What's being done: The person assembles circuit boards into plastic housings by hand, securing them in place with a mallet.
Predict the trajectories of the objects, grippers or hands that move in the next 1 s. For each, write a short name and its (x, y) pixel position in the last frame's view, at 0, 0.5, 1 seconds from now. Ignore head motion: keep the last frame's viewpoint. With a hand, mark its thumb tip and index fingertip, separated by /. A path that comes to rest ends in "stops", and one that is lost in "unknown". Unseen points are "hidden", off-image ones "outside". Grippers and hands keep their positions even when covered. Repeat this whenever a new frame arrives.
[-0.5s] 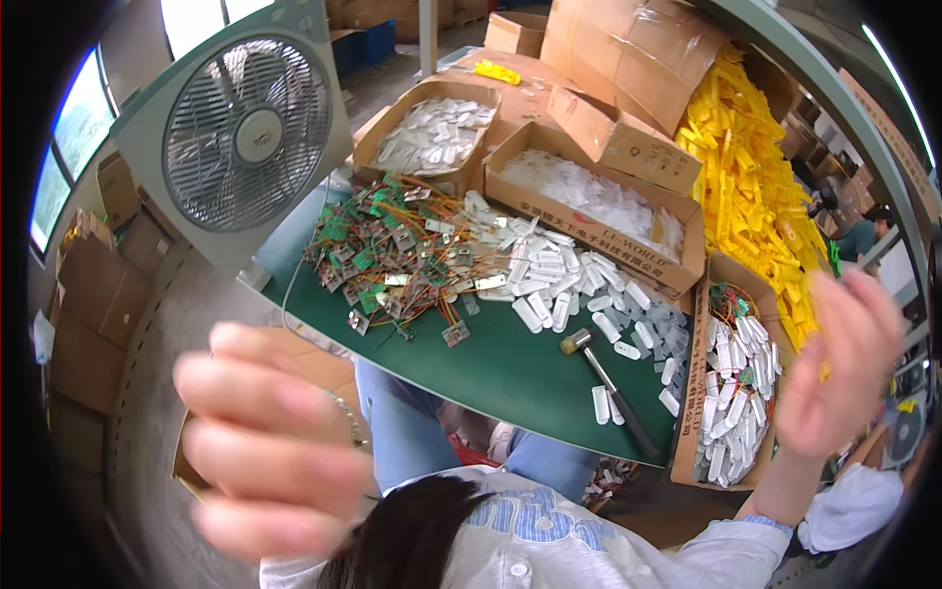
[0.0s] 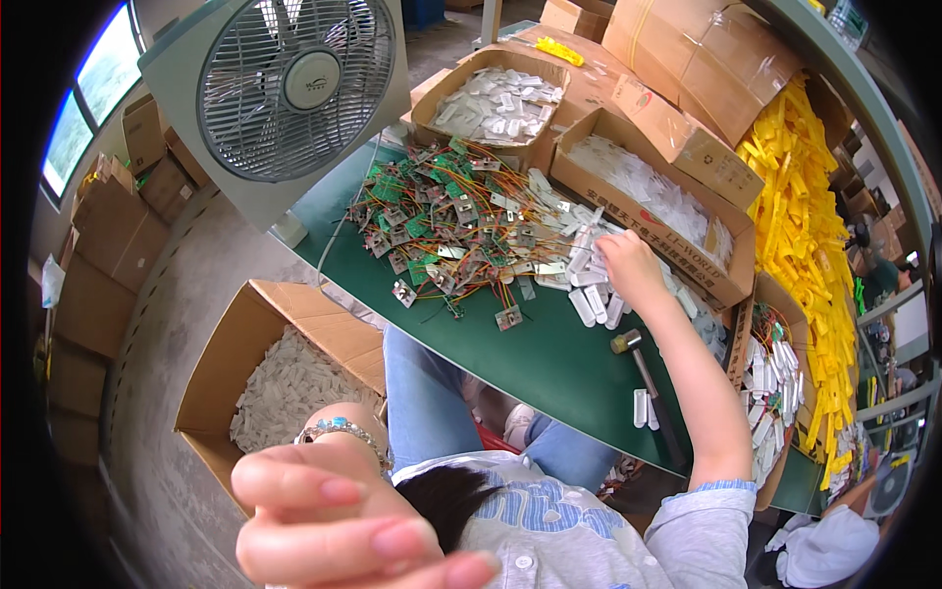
left hand: (468, 586)/outside (477, 297)/(500, 289) (525, 294)/(541, 290)
right hand: (607, 259)/(598, 247) (613, 272)/(609, 256) (623, 271)/(627, 252)

